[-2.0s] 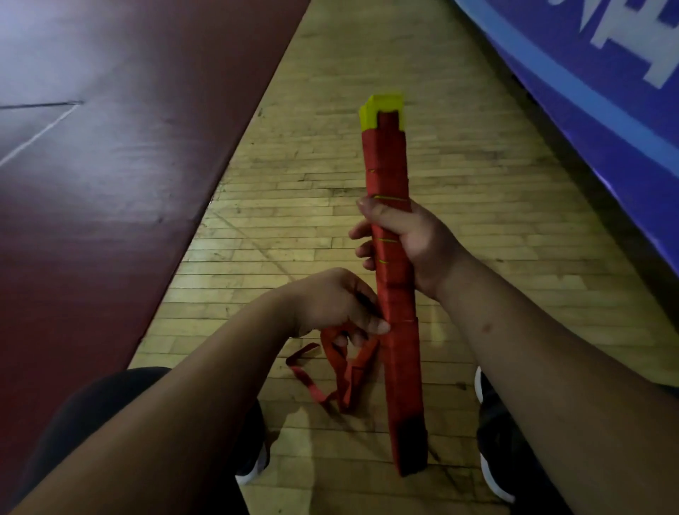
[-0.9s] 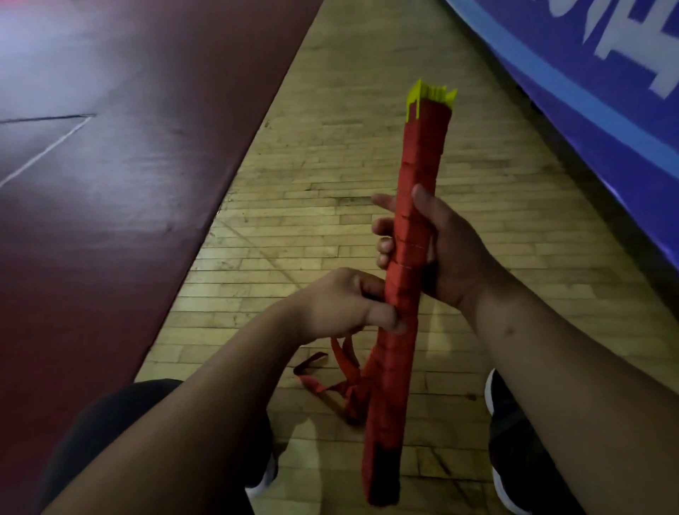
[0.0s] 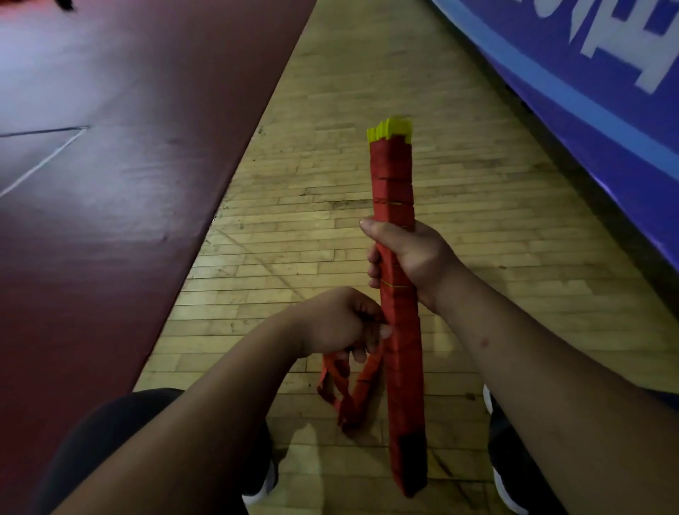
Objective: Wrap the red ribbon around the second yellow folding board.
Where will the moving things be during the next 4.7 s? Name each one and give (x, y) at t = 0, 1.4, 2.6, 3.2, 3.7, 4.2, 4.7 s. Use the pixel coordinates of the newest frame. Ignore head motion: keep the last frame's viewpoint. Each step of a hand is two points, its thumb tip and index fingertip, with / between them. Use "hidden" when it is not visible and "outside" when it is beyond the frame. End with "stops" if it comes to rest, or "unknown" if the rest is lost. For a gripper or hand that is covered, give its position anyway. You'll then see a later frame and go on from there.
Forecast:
yellow folding board wrapped in red: (399, 303) (406, 316) (379, 309) (402, 319) (396, 322) (379, 314) (378, 307)
left hand: (383, 327)/(385, 338) (404, 350)/(395, 352) (396, 323)/(360, 335) (406, 356)/(394, 356) (381, 344)/(382, 346) (392, 329)/(359, 341) (391, 322)/(357, 329)
right hand: (361, 222)/(359, 229) (385, 209)/(345, 216) (357, 226)/(367, 233) (389, 203)/(349, 208) (362, 229)/(359, 231) (358, 220)/(367, 227) (372, 209)/(379, 217)

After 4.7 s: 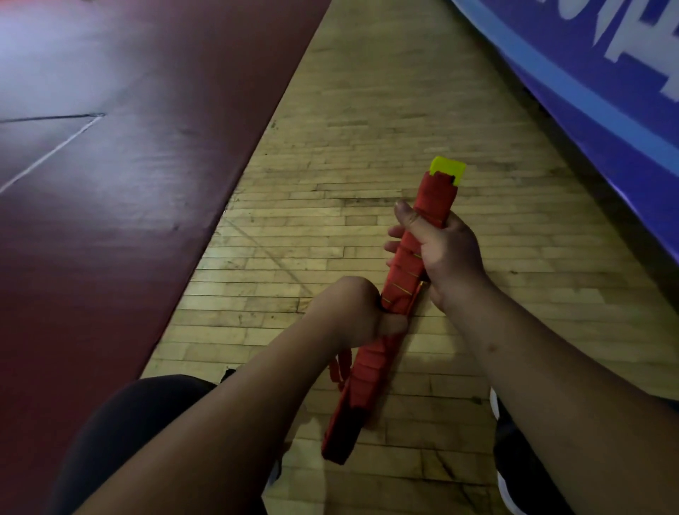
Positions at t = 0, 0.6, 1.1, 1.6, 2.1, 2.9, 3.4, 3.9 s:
yellow folding board wrapped in red: (396, 305) (427, 319) (416, 314) (415, 305) (401, 300) (415, 306) (401, 308) (388, 292)
red ribbon: (339, 364) (370, 377) (353, 352) (365, 371) (355, 367) (354, 373) (353, 382) (334, 335)
left hand: (408, 320)/(372, 326) (430, 342)/(404, 347) (410, 342)/(404, 338) (424, 329)/(402, 334) (406, 326)/(383, 330) (408, 330)/(394, 332) (419, 317)/(388, 327) (376, 248)/(355, 274)
right hand: (395, 206)/(400, 214) (428, 192)/(406, 203) (395, 213)/(384, 212) (393, 211)/(398, 210) (384, 212)/(392, 215) (390, 220)/(389, 227) (390, 226)/(405, 224) (388, 222)/(368, 295)

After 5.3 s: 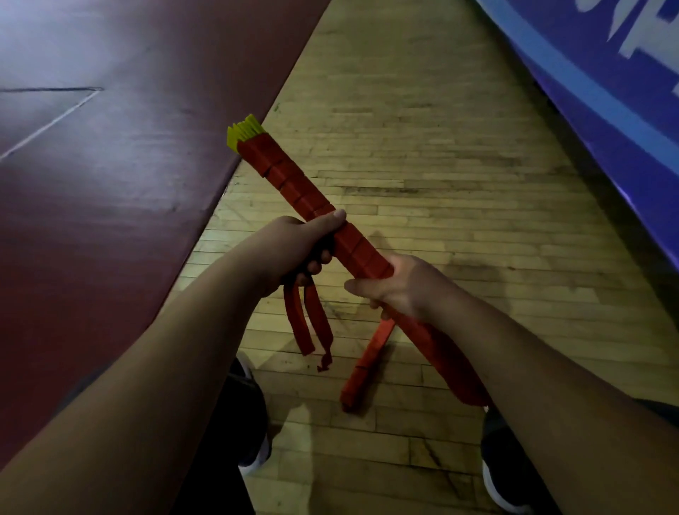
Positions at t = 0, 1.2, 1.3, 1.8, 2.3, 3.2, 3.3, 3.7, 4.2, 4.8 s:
yellow folding board wrapped in red: (359, 258) (362, 260) (360, 257) (356, 276) (365, 277) (358, 273) (359, 272) (366, 270) (361, 265) (358, 268)
red ribbon: (308, 313) (307, 297) (306, 294) (299, 314) (302, 288) (304, 303) (301, 306) (310, 284) (294, 290) (303, 312)
left hand: (345, 213)/(337, 252) (332, 227)/(324, 260) (332, 230)/(323, 258) (341, 218)/(334, 257) (338, 196)/(328, 245) (337, 216)/(336, 252) (342, 216)/(339, 256) (341, 192)/(331, 241) (325, 203)/(314, 249) (331, 210)/(323, 247)
right hand: (345, 281)/(359, 273) (351, 297)/(355, 277) (352, 298)/(355, 275) (335, 305)/(347, 285) (358, 270)/(322, 313) (335, 292)/(349, 289) (335, 292)/(351, 291) (361, 273)/(336, 313) (341, 290)/(347, 301) (333, 287)/(351, 283)

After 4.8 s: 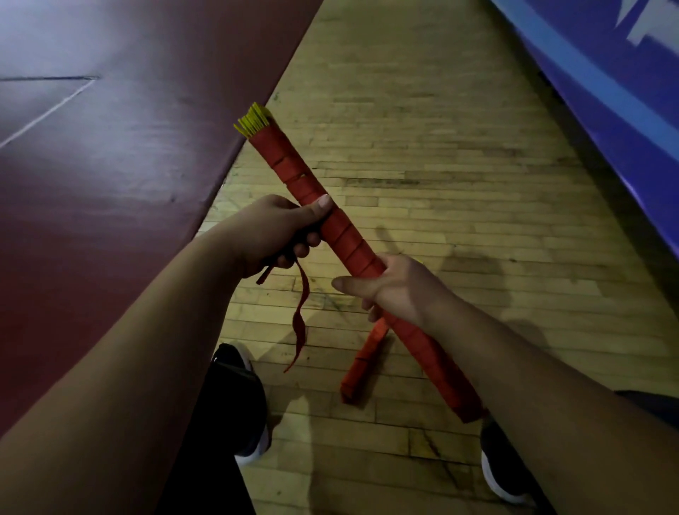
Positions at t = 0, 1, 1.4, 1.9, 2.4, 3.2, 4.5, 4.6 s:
yellow folding board wrapped in red: (359, 258) (362, 268) (357, 268) (363, 270) (364, 277) (373, 273) stops
red ribbon: (302, 303) (296, 301) (302, 299) (293, 289) (316, 287) (322, 256) (308, 282) (306, 282)
left hand: (331, 198)/(322, 237) (335, 198)/(323, 243) (340, 198)/(318, 239) (338, 199)/(309, 232) (332, 212)/(319, 242) (338, 184)/(323, 224) (337, 210)/(334, 238) (337, 209)/(333, 235)
right hand: (333, 277)/(351, 274) (341, 279)/(351, 282) (339, 269)/(346, 286) (347, 273)/(343, 297) (336, 280)/(352, 285) (362, 255)/(329, 304) (344, 284)/(356, 289) (342, 284)/(355, 291)

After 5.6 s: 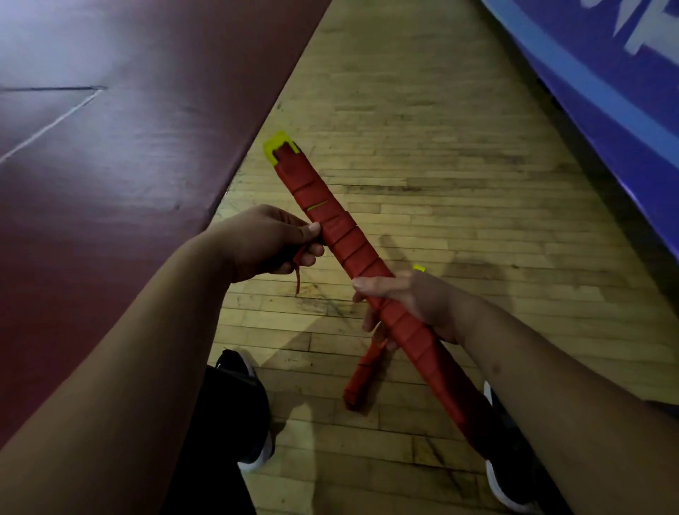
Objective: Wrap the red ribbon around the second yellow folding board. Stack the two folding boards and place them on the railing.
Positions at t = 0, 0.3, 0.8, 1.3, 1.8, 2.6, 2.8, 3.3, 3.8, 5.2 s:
yellow folding board wrapped in red: (380, 290) (368, 295) (374, 283) (377, 283) (366, 299) (382, 323) (388, 329) (386, 326) (386, 316) hidden
yellow folding board wrapped in red: (379, 346) (379, 346) (379, 346) (379, 346) (379, 346) (379, 346) (379, 346) (376, 341) (378, 319) hidden
red ribbon: (298, 271) (294, 283) (307, 242) (315, 221) (334, 232) (395, 282) (401, 290) (397, 291) (397, 275) hidden
left hand: (318, 228)/(322, 245) (330, 219)/(321, 252) (325, 182)/(307, 216) (318, 202)/(321, 218) (338, 225)/(328, 223) (395, 284)/(392, 282) (398, 290)/(397, 287) (383, 316)/(377, 324) (388, 326)/(383, 324) unknown
right hand: (353, 283)/(355, 298) (338, 291)/(350, 294) (367, 251)/(347, 305) (360, 283)/(351, 302) (338, 289)/(349, 305) (378, 320)/(383, 323) (387, 327)/(391, 333) (388, 318)/(391, 329) (392, 306)/(385, 316) unknown

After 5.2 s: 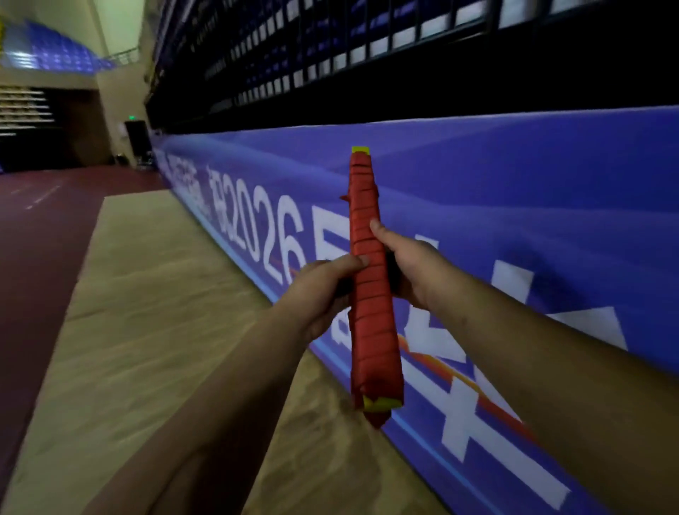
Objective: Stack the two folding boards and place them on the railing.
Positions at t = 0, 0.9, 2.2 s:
yellow folding board wrapped in red: (369, 265) outside outside
yellow folding board wrapped in red: (359, 308) outside outside
red ribbon: (354, 199) outside hidden
left hand: (365, 266)/(371, 271) outside outside
right hand: (368, 224)/(357, 246) outside outside

